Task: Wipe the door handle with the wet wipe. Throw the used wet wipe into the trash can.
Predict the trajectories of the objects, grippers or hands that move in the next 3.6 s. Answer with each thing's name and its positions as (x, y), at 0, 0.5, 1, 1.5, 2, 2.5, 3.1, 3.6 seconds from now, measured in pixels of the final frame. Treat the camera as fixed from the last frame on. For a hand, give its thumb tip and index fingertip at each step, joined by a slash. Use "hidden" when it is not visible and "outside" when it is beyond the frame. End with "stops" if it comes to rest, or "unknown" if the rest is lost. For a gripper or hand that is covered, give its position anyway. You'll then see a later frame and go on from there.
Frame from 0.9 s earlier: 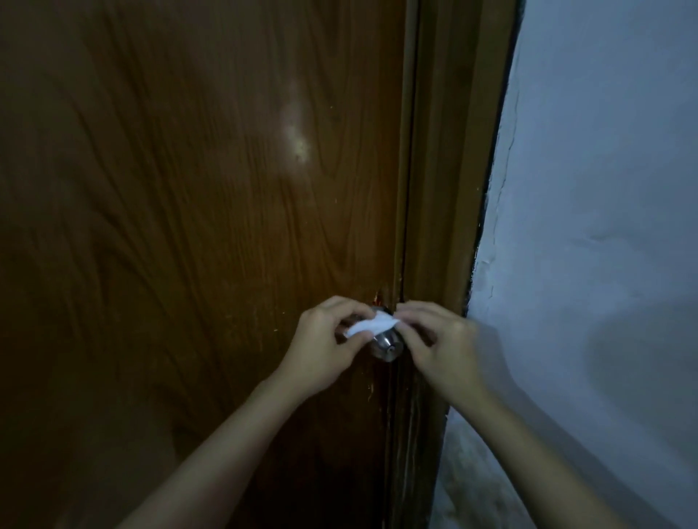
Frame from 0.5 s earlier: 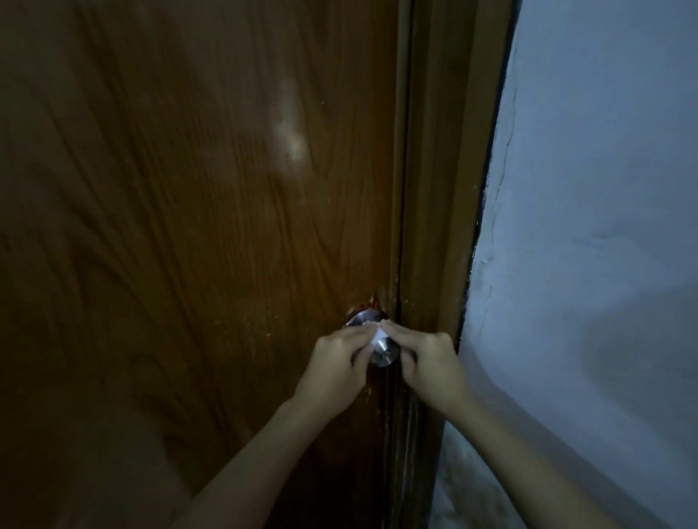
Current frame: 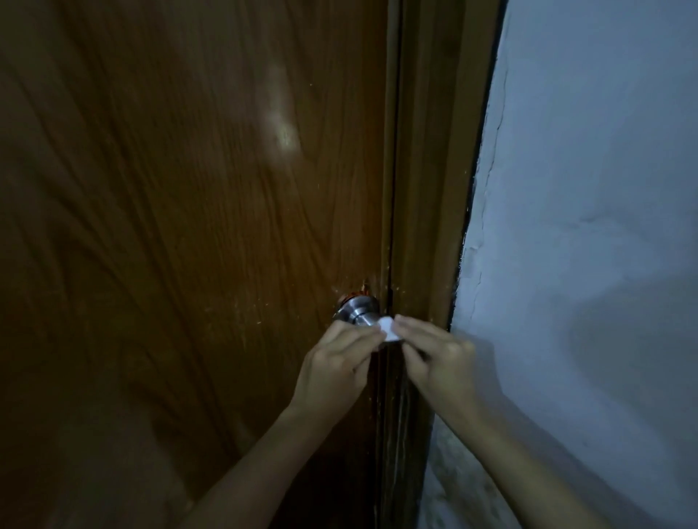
white wet wipe: (388, 328) (364, 329) (381, 363) (446, 467) outside outside outside hidden
left hand: (374, 348)/(384, 331) (358, 352)/(359, 332) (371, 365)/(375, 352) (424, 458)/(427, 432) outside outside outside outside
right hand: (402, 344)/(392, 322) (384, 357)/(370, 326) (395, 373)/(378, 367) (461, 458)/(450, 446) outside unknown

